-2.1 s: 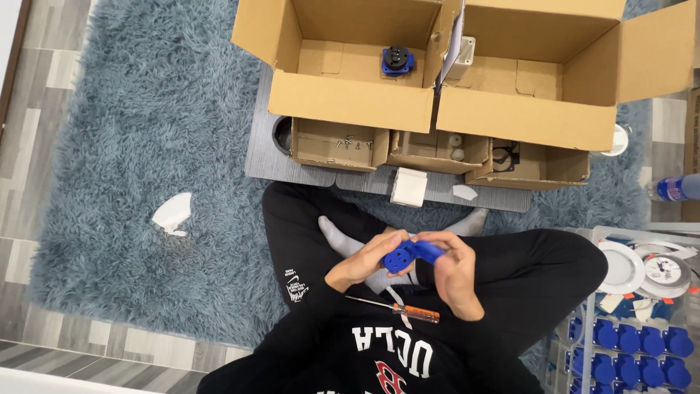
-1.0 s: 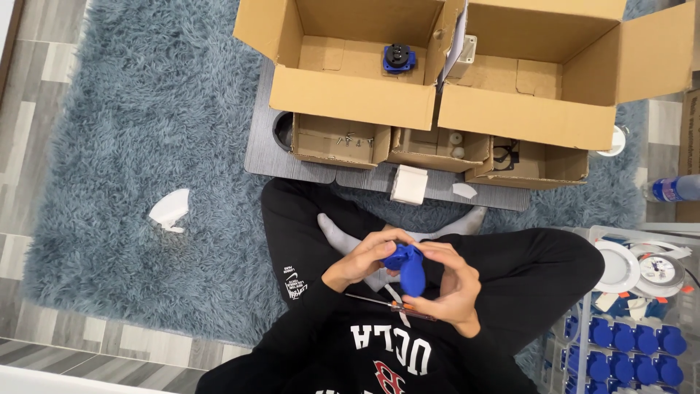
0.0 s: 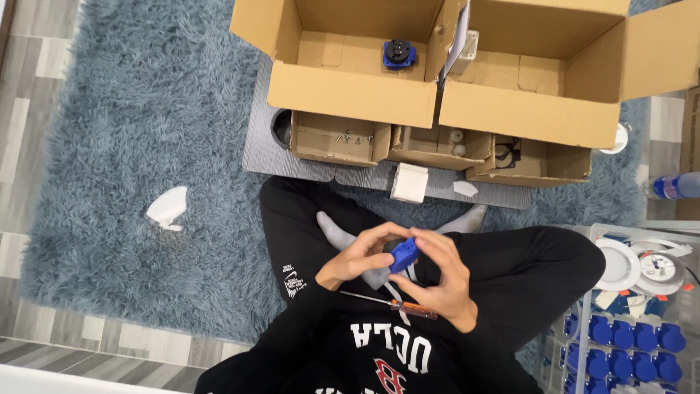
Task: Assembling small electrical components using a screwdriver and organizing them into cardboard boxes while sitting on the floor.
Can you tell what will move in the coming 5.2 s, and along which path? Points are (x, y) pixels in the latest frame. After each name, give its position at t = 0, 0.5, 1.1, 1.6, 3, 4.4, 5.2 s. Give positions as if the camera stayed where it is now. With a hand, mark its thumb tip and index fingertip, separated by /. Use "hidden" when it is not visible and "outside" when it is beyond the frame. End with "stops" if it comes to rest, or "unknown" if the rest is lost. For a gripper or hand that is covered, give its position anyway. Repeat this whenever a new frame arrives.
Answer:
blue socket with hinged lid: (402, 255) (406, 243) (409, 236) (407, 237) (405, 235) (412, 241) (396, 127)
left hand: (394, 258)/(413, 237) (408, 255)/(408, 224) (408, 247)/(408, 215) (407, 251)/(409, 217) (410, 250)/(410, 214) (410, 261)/(411, 225) (402, 149)/(394, 128)
right hand: (389, 275)/(416, 240) (422, 244)/(421, 220) (424, 245)/(427, 223) (426, 247)/(422, 230) (430, 247)/(426, 235) (435, 244)/(433, 224) (428, 247)/(434, 223)

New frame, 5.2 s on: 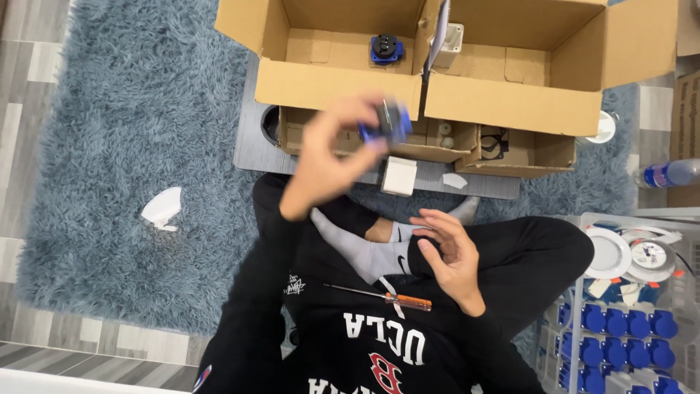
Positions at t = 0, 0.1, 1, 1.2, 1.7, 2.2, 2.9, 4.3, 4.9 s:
blue socket with hinged lid: (386, 121) (374, 62) (369, 66) stops
white plastic socket housing: (399, 176) (399, 176) (401, 173) (400, 174) (406, 183) (407, 183) (412, 186) (412, 181) (411, 180)
small white wipe: (454, 181) (454, 181) (454, 181) (454, 181) (454, 181) (453, 182) (454, 188) (417, 182) (416, 182)
left hand: (390, 141)/(380, 120) (374, 89)/(370, 68) (402, 188)/(422, 177) (403, 185)/(417, 184) (418, 199)/(397, 173) (416, 196)/(396, 157) (412, 197)/(405, 167) (412, 194)/(413, 165) (413, 192)/(408, 157)
right hand: (420, 240)/(426, 216) (419, 244)/(422, 224) (443, 202)/(451, 188) (449, 195)/(457, 182) (446, 192)/(457, 175) (450, 191)/(459, 177) (458, 188)/(457, 182) (425, 181)/(419, 184) (423, 182)/(417, 184)

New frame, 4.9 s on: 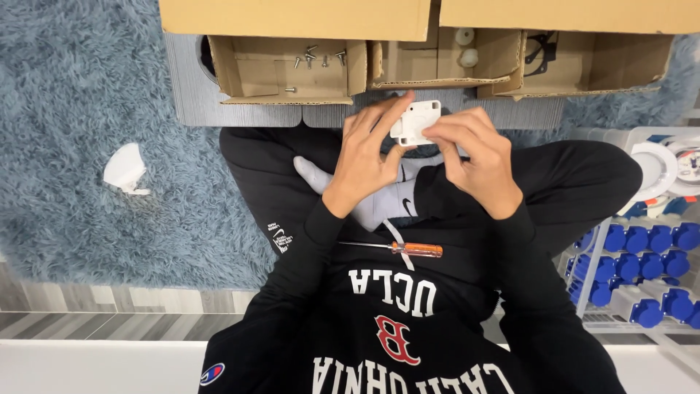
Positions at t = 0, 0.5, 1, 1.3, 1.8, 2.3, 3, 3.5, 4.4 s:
white plastic socket housing: (416, 123) (412, 125) (410, 127) (409, 127) (409, 127) (414, 125) (414, 125) (414, 123) (384, 179)
small white wipe: (423, 129) (420, 114) hidden hidden hidden (414, 132) (412, 132) (412, 135) hidden
left hand: (419, 140)/(411, 94) (415, 143)/(404, 97) (412, 144)/(403, 99) (413, 144)/(404, 99) (414, 144)/(404, 99) (412, 145)/(404, 100) (409, 145)/(405, 100) (412, 146)/(405, 100) (398, 197)/(375, 166)
right hand: (433, 131)/(425, 134) (425, 114)/(418, 111) (421, 106)/(413, 101) (417, 110)/(407, 105) (419, 108)/(413, 103) (419, 134)/(410, 133) (419, 137)/(411, 136) (417, 140)/(409, 140) (425, 158)/(417, 142)

